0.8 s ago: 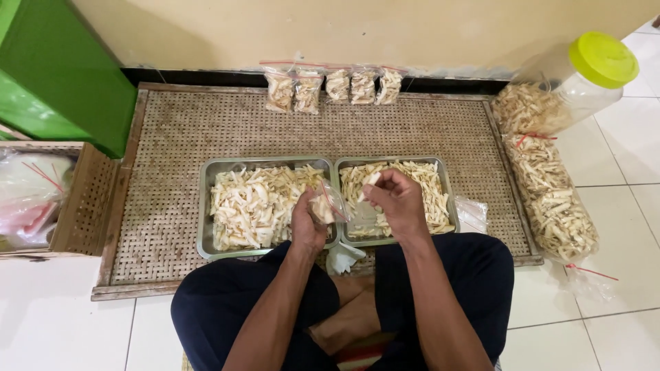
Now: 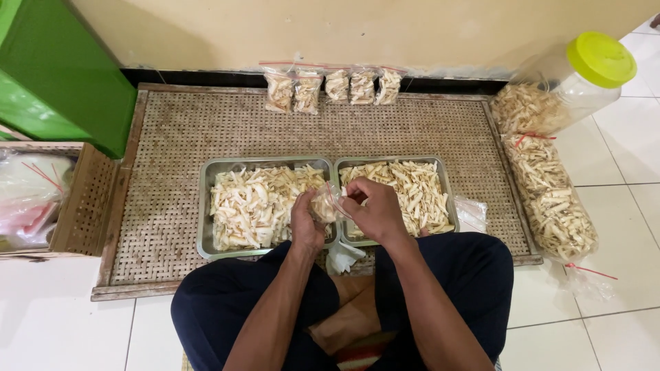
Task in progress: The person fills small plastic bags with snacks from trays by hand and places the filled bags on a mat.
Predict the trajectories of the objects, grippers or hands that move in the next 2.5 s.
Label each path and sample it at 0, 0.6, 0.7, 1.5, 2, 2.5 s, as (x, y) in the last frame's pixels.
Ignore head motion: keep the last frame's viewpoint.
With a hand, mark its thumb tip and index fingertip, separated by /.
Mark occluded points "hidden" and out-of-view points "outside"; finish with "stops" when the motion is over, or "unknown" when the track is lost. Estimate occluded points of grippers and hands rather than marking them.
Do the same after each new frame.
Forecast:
right hand: (344, 203)/(347, 200) (342, 206)/(355, 217) (339, 206)/(351, 216) (345, 186)/(338, 180) (352, 223)/(354, 202) (351, 216)/(356, 220)

